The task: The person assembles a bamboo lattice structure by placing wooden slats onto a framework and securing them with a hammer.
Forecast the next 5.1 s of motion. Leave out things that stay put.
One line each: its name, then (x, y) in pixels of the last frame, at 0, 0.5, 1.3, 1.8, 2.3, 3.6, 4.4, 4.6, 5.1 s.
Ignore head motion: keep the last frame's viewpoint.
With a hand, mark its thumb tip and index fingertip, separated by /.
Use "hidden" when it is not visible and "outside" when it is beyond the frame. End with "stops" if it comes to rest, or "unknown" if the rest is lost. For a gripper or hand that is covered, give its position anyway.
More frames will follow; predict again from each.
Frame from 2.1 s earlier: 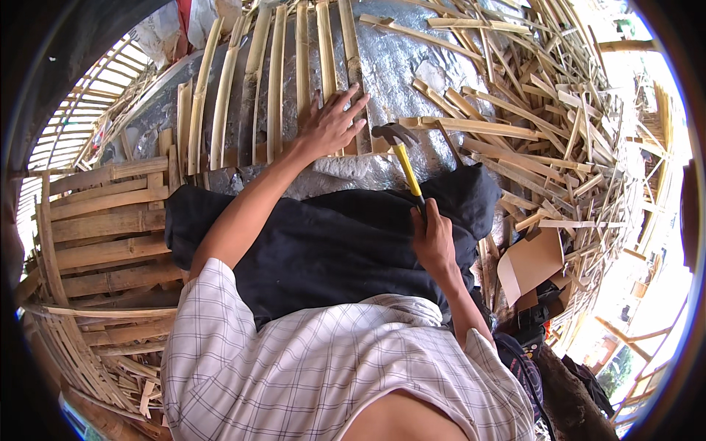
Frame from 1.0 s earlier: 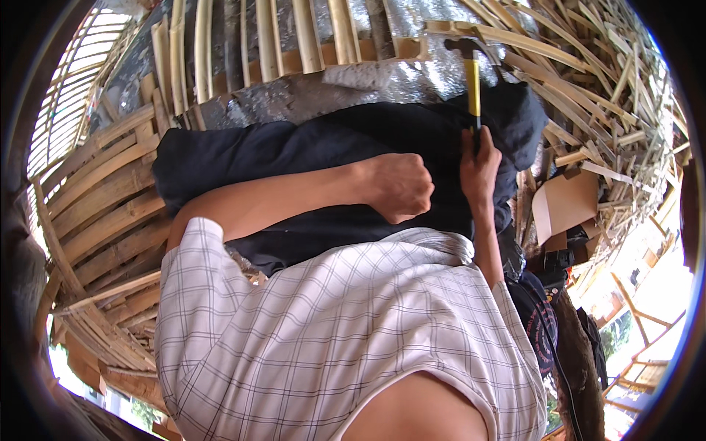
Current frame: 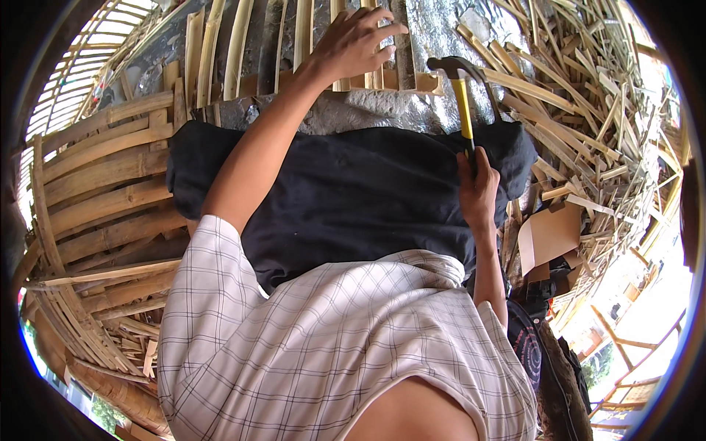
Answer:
claw hammer with yellow and black handle: (462, 108) (449, 106) (451, 107) (457, 95) (457, 104) (455, 56) (460, 55) (458, 55) (439, 101)
left hand: (391, 48)/(401, 31) (403, 62)/(408, 34) (402, 64)/(407, 34) (401, 65)/(410, 36) (399, 65)/(411, 37) (396, 68)/(415, 37) (401, 70)/(412, 36) stops
right hand: (461, 154)/(469, 160) (459, 151)/(468, 154) (458, 154)/(468, 158) (467, 147)/(477, 150) (461, 150)/(472, 153) (434, 95)/(440, 103) (435, 93)/(439, 103) (439, 93)/(441, 104) (455, 145)/(465, 148)

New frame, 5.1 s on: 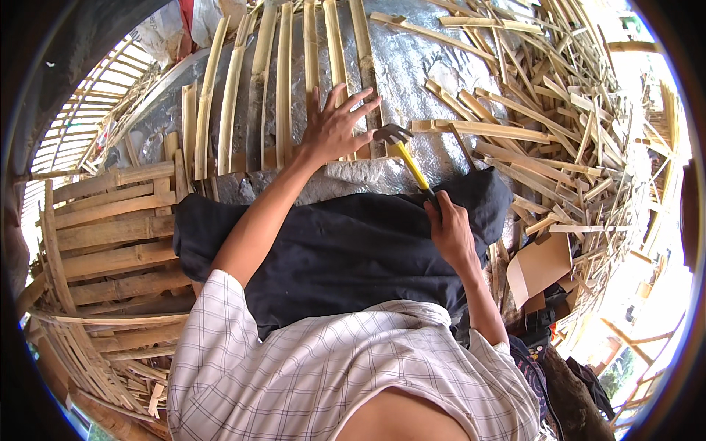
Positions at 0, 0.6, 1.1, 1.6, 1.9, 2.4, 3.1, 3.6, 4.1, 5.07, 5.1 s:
claw hammer with yellow and black handle: (410, 163) (436, 164) (409, 174) (450, 157) (423, 156) (466, 174) (428, 155) (473, 161) (476, 181) (450, 191) (453, 191)
left hand: (372, 133)/(378, 100) (374, 134)/(378, 100) (375, 132)/(378, 99) (373, 130)/(377, 101) (364, 124)/(374, 101) (364, 120)/(375, 102) (360, 119)/(373, 102) (356, 119)/(375, 102) (358, 123)/(374, 102) (354, 154)/(371, 122) (352, 157)/(371, 124)
right hand: (428, 203)/(438, 204) (439, 209)/(451, 210) (433, 211)/(443, 211) (436, 205)/(448, 206) (432, 207)/(443, 208) (437, 207)/(449, 207) (435, 210)/(446, 212) (440, 207)/(452, 202) (436, 209)/(447, 207) (442, 223)/(446, 232) (443, 221)/(445, 231)

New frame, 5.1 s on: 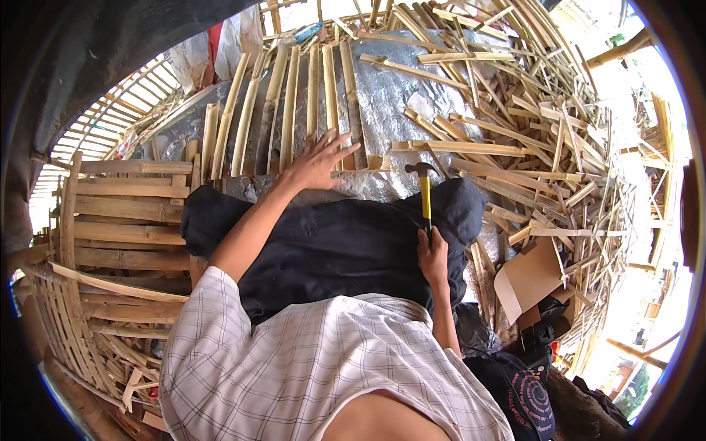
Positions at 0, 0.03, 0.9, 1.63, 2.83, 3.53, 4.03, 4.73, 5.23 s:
claw hammer with yellow and black handle: (426, 198) (428, 199) (433, 191) (432, 191) (452, 146) (441, 147) (439, 146) (445, 151) (383, 179)
bamboo slat panel with crossbar: (292, 112) (293, 110) (280, 48) outside (383, 98) (398, 114) (394, 111) (397, 109) (401, 112)
left hand: (342, 170)/(356, 142) (340, 174)/(355, 144) (278, 48)/(289, 31) outside (256, 130)/(305, 126) (320, 150)/(315, 166) (316, 149)/(316, 165) (332, 151)/(330, 157) (333, 153)/(329, 155)
right hand: (420, 228)/(424, 238) (420, 227)/(424, 237) (420, 216)/(420, 228) (420, 216)/(421, 230) (444, 159)/(443, 172) (439, 170)/(442, 177) (437, 165)/(439, 174) (441, 176)/(439, 190) (390, 213)/(398, 219)

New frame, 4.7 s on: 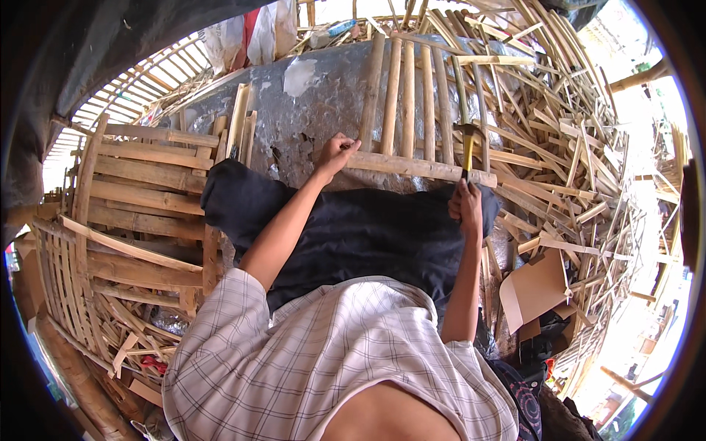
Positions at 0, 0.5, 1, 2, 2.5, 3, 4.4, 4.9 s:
claw hammer with yellow and black handle: (468, 154) (406, 172) (389, 181) (381, 179) (387, 180) (390, 174) (394, 173) (418, 166)
left hand: (360, 142)/(357, 148) (361, 143)/(356, 145) (358, 142)/(355, 148) (355, 143)/(354, 148) (352, 145)/(353, 141) (356, 147)/(358, 127) (355, 145)/(349, 125) (353, 145)/(347, 125)
right hand: (462, 178)/(458, 192) (410, 206)/(416, 214) (415, 206)/(421, 204) (411, 210)/(411, 204) (401, 210)/(409, 208) (404, 208)/(412, 205) (404, 205)/(413, 197) (418, 201)/(425, 204)

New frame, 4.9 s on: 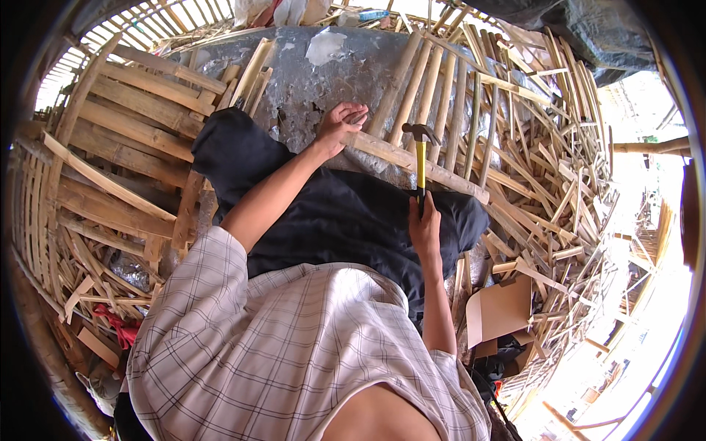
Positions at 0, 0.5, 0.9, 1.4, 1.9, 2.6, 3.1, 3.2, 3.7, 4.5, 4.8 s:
claw hammer with yellow and black handle: (420, 164) (406, 173) (399, 179) (411, 176) (431, 169) (414, 179) (427, 168) (419, 176) (410, 178) (471, 170) (436, 196)
left hand: (360, 128)/(359, 107) (360, 130)/(360, 113) (359, 130)/(358, 114) (358, 131)/(356, 115) (359, 129)/(356, 114) (358, 128)/(354, 114) (350, 126)/(345, 111) (351, 126)/(347, 111) (350, 126)/(346, 110) (349, 121)/(349, 119) (352, 120)/(342, 125)
right hand: (412, 198)/(418, 203) (432, 209)/(431, 201) (428, 212)/(428, 201) (420, 209)/(426, 204) (419, 202)/(426, 201) (411, 208)/(419, 204) (415, 202)/(420, 205) (408, 207)/(414, 210) (409, 206)/(410, 219) (449, 205)/(451, 212) (424, 218)/(424, 229)

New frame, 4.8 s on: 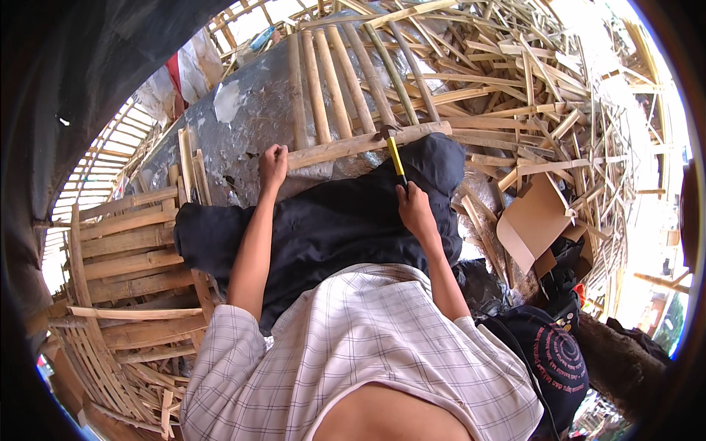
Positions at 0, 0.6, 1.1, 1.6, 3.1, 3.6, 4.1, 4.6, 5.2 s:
claw hammer with yellow and black handle: (396, 158) (406, 155) (433, 152) (429, 150) (432, 146) (441, 151) (432, 157) (418, 155) (421, 195)
bamboo slat panel with crossbar: (355, 88) (348, 89) (362, 90) (376, 72) (232, 127) (249, 132) (252, 138) stops
left hand: (286, 144)/(283, 152) (274, 140)/(270, 150) (350, 156)/(376, 125) (333, 114)/(361, 94) (180, 160)/(179, 149) (208, 171)/(207, 159) (200, 173)/(200, 162) (195, 174)/(204, 168) (193, 185)/(203, 177)
right hand: (398, 185)/(406, 194) (407, 180)/(411, 192) (429, 178)/(428, 176) (426, 180)/(426, 183) (431, 174)/(427, 169) (435, 186)/(433, 188) (425, 195)/(426, 197) (420, 186)/(420, 188) (438, 223)/(445, 233)

